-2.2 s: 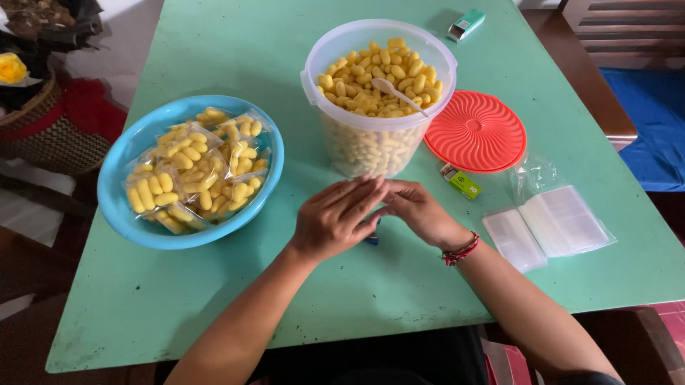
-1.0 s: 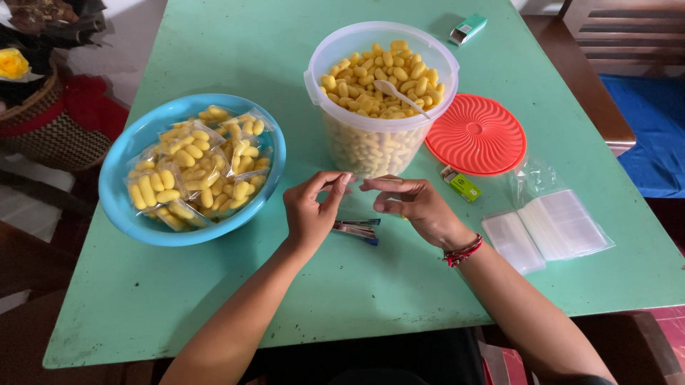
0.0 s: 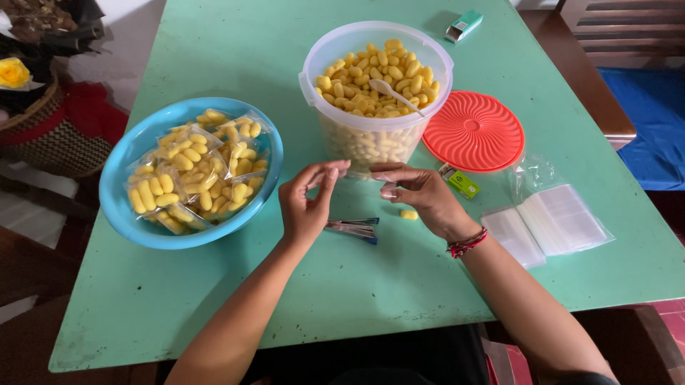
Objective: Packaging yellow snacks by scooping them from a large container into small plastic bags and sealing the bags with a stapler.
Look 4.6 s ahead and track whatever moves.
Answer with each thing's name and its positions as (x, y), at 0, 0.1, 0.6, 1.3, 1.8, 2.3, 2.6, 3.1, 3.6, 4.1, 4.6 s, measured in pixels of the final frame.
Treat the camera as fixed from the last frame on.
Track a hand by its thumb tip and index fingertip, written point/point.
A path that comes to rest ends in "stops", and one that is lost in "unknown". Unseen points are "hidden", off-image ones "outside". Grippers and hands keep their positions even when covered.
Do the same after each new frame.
small clear plastic bag: (361, 182) (364, 179) (369, 169) (360, 193) (362, 196) (352, 204) (354, 202) (352, 201) (348, 195) stops
white plastic spoon: (394, 94) (394, 94) (394, 94) (394, 94) (394, 94) (394, 94) (383, 89) (378, 49) (368, 70) (369, 73) (387, 88)
yellow snack piece: hidden hidden hidden hidden hidden hidden hidden hidden hidden (353, 77) (367, 90)
left hand: (335, 168)/(345, 164) (340, 170)/(346, 159) (350, 179)/(353, 180) (358, 201)/(357, 180) (348, 202)/(349, 193) (362, 204)/(357, 195) (365, 204)/(358, 196) (365, 206)/(357, 199) (361, 203)/(355, 195) stops
right hand: (378, 196)/(374, 175) (387, 191)/(382, 171) (402, 177)/(392, 161) (372, 209)/(370, 188) (374, 208)/(371, 188) (402, 125)/(422, 129) (390, 96)/(399, 92) (407, 37)/(408, 44) (382, 63)/(390, 67) (381, 66)/(395, 76) (403, 79)/(435, 98)

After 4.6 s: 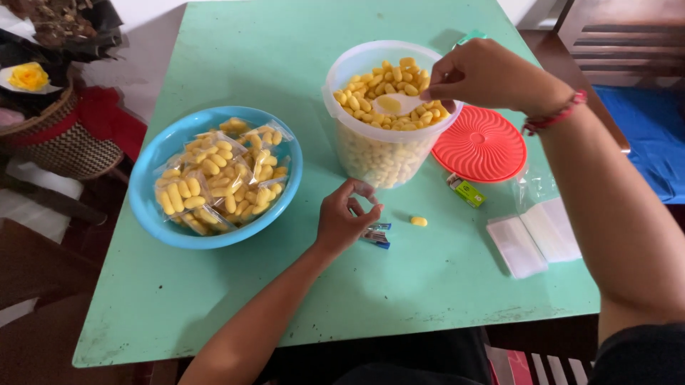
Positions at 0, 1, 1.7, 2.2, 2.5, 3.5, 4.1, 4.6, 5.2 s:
white plastic spoon: (407, 104) (411, 182) (404, 161) (433, 70) (423, 76) (395, 88) (412, 96) (424, 138) (416, 179)
yellow snack piece: (389, 105) (396, 185) (367, 212) stops
yellow snack piece: hidden hidden hidden hidden hidden (379, 91) (398, 98) (408, 140) (400, 183)
left hand: (379, 209)/(370, 200) (387, 220)/(381, 203) stops
right hand: (422, 95)/(452, 114) (425, 169)/(448, 170) (441, 140)/(444, 150) (487, 69)/(471, 83) (469, 72)/(455, 85) (412, 80)/(424, 87) (442, 88)/(450, 99) (460, 130)/(452, 139) (445, 171)/(454, 179)

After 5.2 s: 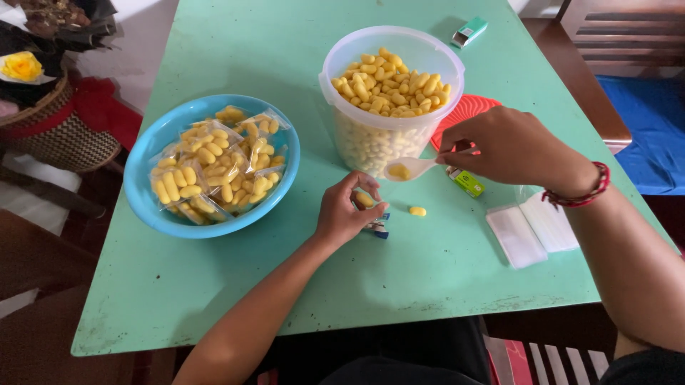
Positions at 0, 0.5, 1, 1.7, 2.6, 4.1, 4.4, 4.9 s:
white plastic spoon: (415, 167) (390, 180) (388, 169) (417, 69) (401, 73) (415, 84) (407, 137) (414, 162)
yellow snack piece: (399, 171) (379, 185) (367, 190) (365, 191) (367, 190) hidden hidden hidden
pair of yellow snack pieces: hidden hidden hidden hidden hidden (393, 84) (388, 139) (394, 163)
right hand: (445, 158)/(453, 167) (412, 170)/(426, 169) (433, 155)/(438, 175) (438, 55)/(449, 65) (416, 67)/(428, 77) (444, 79)/(450, 91) (442, 134)/(435, 136) (443, 158)/(445, 156)

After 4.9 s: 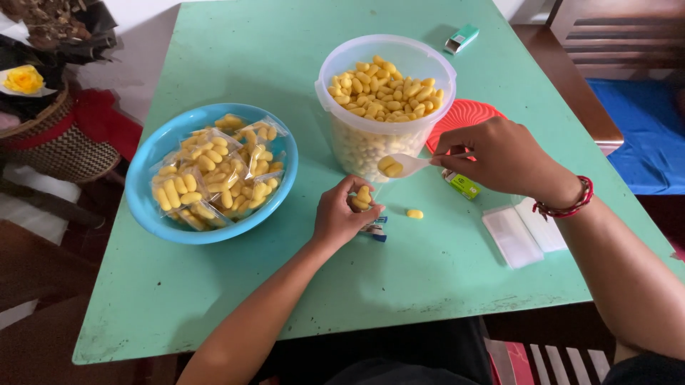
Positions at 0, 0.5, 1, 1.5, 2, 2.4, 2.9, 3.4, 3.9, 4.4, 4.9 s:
small clear plastic bag: (362, 198) (362, 199) (369, 195) (372, 189) (374, 187) (377, 188) (377, 189) (375, 186) (369, 186) stops
white plastic spoon: (410, 165) (404, 170) (394, 167) (396, 164) (397, 162) (396, 164) (399, 162) (403, 153) (413, 70) (378, 80) (393, 79)
pair of yellow snack pieces: (391, 167) (386, 175) (376, 187) (377, 183) (378, 182) (383, 184) (383, 184) hidden hidden hidden hidden
left hand: (378, 209)/(370, 191) (377, 209)/(368, 192) (378, 206)/(366, 191) (375, 199)/(373, 189) (384, 206)/(379, 197) (385, 203)/(378, 194) (380, 199)/(377, 191) (378, 198)/(372, 186) (371, 196)/(373, 187) (383, 204)/(370, 190) (384, 204)/(371, 194)
right hand: (438, 160)/(440, 159) (431, 167)/(434, 165) (428, 159)/(430, 167) (430, 158)/(434, 167) (429, 156)/(443, 168) (432, 153)/(446, 168) (437, 149)/(444, 165) (447, 142)/(459, 157) (433, 54)/(435, 62) (393, 71)/(395, 73) (413, 71)/(418, 75)

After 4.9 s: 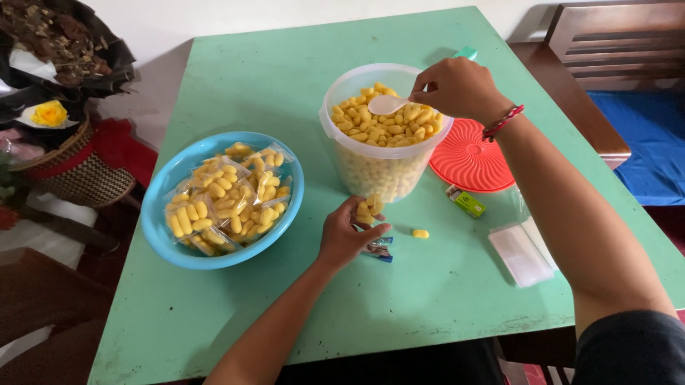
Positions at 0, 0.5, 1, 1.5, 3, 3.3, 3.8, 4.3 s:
white plastic spoon: (394, 104) (390, 111) (383, 113) (407, 121) (396, 194) (396, 198) (396, 195) (401, 115)
yellow snack piece: hidden hidden hidden (384, 123) (372, 211) hidden hidden hidden
right hand: (413, 96)/(418, 100) (405, 103)/(409, 104) (401, 106)/(403, 104) (439, 111)/(437, 119) (432, 181)/(443, 193) (427, 183)/(445, 191) (427, 177)/(450, 187) (458, 108)/(435, 119)

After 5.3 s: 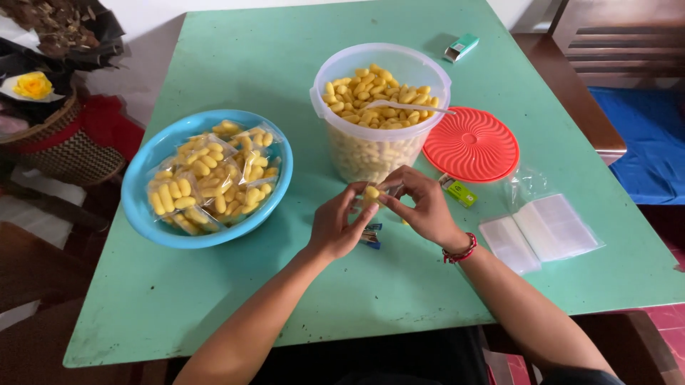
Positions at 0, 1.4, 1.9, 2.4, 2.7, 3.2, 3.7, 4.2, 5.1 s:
small clear plastic bag: (370, 197) (374, 209) (375, 212) (372, 207) stops
left hand: (376, 207)/(372, 188) (370, 209)/(369, 203) (371, 207)/(370, 207) (365, 201)/(363, 199) (369, 201)/(367, 193) (367, 199)/(369, 195) (371, 199)/(366, 185) (379, 223)/(373, 215) (384, 225)/(378, 220)
right hand: (378, 200)/(379, 188) (376, 213)/(375, 203) (374, 215)/(377, 208) (379, 199)/(375, 195) (380, 198)/(378, 195) (384, 192)/(379, 192) (379, 206)/(379, 197) (375, 208)/(378, 203) (379, 208)/(382, 199)

